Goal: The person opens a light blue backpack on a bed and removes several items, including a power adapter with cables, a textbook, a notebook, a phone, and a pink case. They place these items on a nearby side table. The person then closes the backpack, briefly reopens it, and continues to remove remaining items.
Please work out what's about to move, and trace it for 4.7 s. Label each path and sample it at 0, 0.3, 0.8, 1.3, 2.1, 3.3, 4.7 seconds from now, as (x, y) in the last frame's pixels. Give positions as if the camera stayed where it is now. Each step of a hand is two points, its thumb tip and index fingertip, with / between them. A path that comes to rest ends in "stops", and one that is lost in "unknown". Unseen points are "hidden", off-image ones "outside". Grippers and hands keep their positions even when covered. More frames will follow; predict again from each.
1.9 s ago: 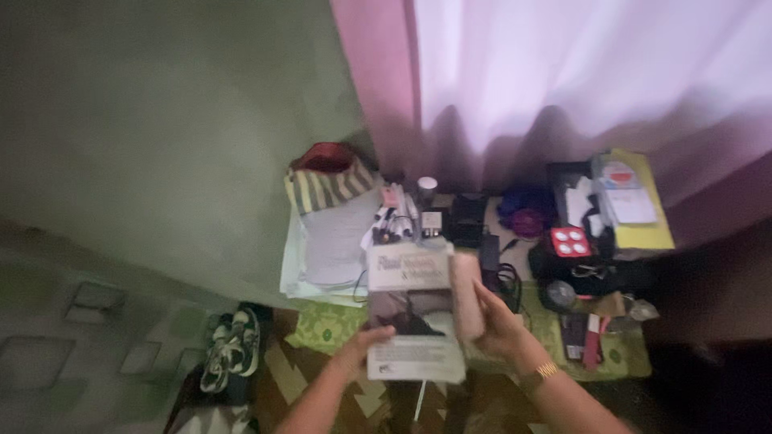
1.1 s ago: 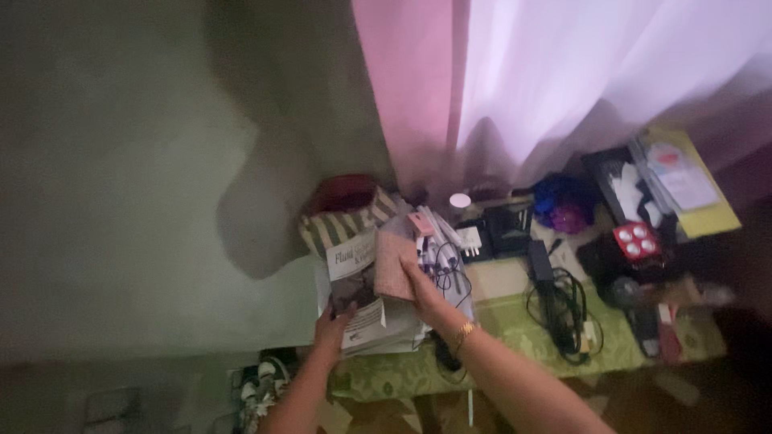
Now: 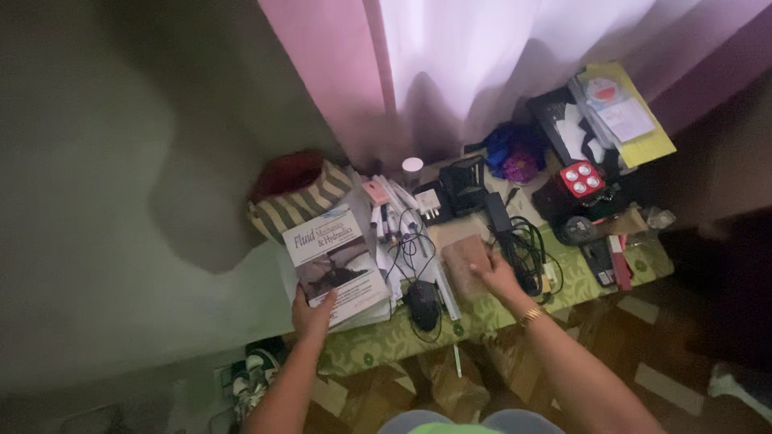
small pinkish-brown notebook: (468, 265) (463, 255) (417, 275) (407, 272) hidden hidden hidden
left hand: (334, 291)/(302, 283) (334, 294)/(304, 284) (335, 297)/(302, 289) (332, 301)/(307, 290) outside outside outside
right hand: (471, 267)/(479, 253) (466, 261)/(474, 248) (420, 268)/(435, 250) (420, 262)/(433, 247) outside unknown

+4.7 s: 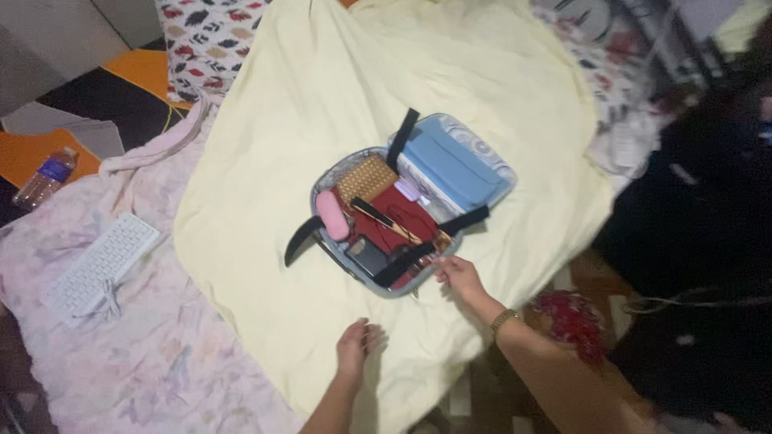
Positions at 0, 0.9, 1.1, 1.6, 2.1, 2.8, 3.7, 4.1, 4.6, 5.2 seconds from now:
black phone-like power bank: (368, 257) (368, 257) (360, 270) (359, 271) (351, 301) (366, 338) (354, 323) (299, 409) outside outside
pink glasses case: (332, 215) (332, 215) (332, 215) (332, 215) (332, 215) (314, 220) (370, 252) (270, 321) outside outside
left hand: (361, 323)/(369, 320) (381, 312)/(380, 306) (374, 332)/(382, 331) (375, 341)/(379, 323) (334, 301)/(351, 299) (357, 336)/(356, 335) (346, 325)/(344, 322) (302, 416)/(295, 409) outside outside
right hand: (439, 259)/(432, 263) (381, 269)/(379, 267) (368, 264)/(366, 256) (360, 270)/(364, 259) (372, 292)/(360, 288) (314, 242)/(327, 229) (387, 265)/(382, 258) (303, 318)/(291, 307) outside outside

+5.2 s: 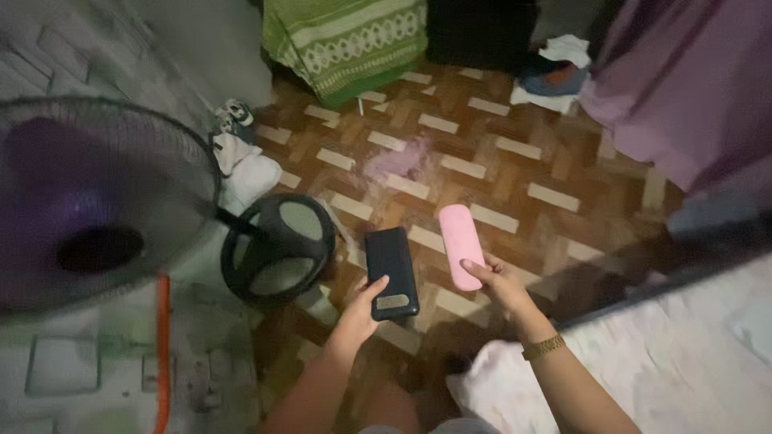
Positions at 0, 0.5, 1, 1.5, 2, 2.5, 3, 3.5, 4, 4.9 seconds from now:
black phone-like power bank: (391, 272) (376, 161) (369, 77) (336, 12) (338, 1) (325, 19) (315, 21) (312, 3) stops
pink glasses case: (462, 247) (423, 143) (396, 35) outside outside outside (332, 4) outside outside outside
left hand: (384, 276)/(391, 271) (370, 158)/(378, 164) (364, 71)/(371, 78) (333, 6)/(338, 18) outside/(338, 4) (325, 19)/(315, 21) (315, 22)/(302, 21) (325, 13)/(313, 6) (329, 21)/(318, 7) (327, 20)/(318, 7)
right hand: (468, 263)/(463, 253) (423, 154)/(423, 159) (402, 42)/(405, 51) outside/(373, 3) outside outside/(346, 6) (335, 10)/(339, 17) outside outside outside

